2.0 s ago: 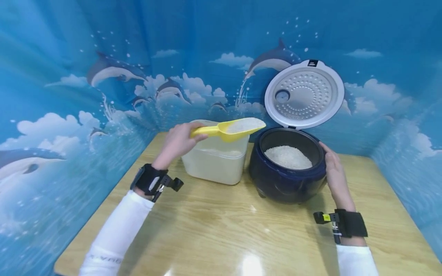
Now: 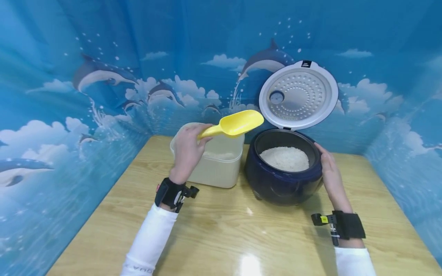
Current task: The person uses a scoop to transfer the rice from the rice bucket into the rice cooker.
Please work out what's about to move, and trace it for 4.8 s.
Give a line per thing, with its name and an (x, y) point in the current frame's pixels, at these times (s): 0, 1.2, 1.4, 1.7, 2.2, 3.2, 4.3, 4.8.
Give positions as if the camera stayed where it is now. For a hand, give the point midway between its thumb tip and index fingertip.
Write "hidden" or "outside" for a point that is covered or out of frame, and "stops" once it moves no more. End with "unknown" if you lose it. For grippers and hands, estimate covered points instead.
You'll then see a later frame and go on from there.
yellow plastic scoop: (231, 126) (203, 153) (206, 155) (206, 157) (208, 157) (212, 150) (201, 137) (215, 131)
left hand: (211, 131) (192, 147) (196, 151) (197, 155) (199, 158) (198, 148) (184, 143) (198, 137)

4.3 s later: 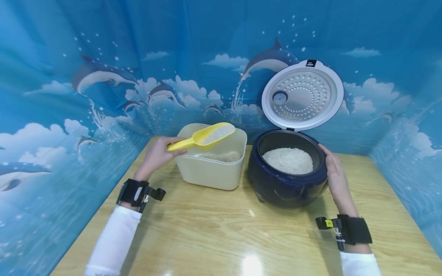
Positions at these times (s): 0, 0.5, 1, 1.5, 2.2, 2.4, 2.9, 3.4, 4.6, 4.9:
yellow plastic scoop: (202, 139) (217, 133) (280, 142) (280, 152) (279, 147) (276, 150) (217, 124) (196, 145) (203, 144) (196, 140)
left hand: (185, 145) (200, 138) (259, 145) (265, 158) (261, 156) (256, 152) (201, 130) (182, 144) (186, 143) (178, 143)

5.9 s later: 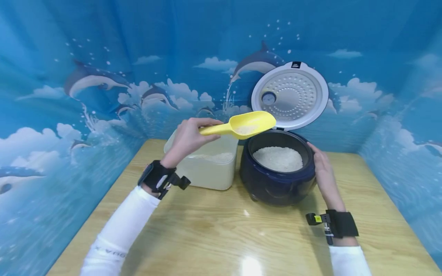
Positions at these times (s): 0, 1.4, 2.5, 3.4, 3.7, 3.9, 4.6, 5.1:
yellow plastic scoop: (240, 126) (270, 133) (194, 159) (146, 197) (153, 205) (154, 205) (154, 206) (159, 210)
left hand: (219, 130) (244, 141) (178, 175) (132, 218) (138, 222) (139, 220) (140, 228) (148, 238)

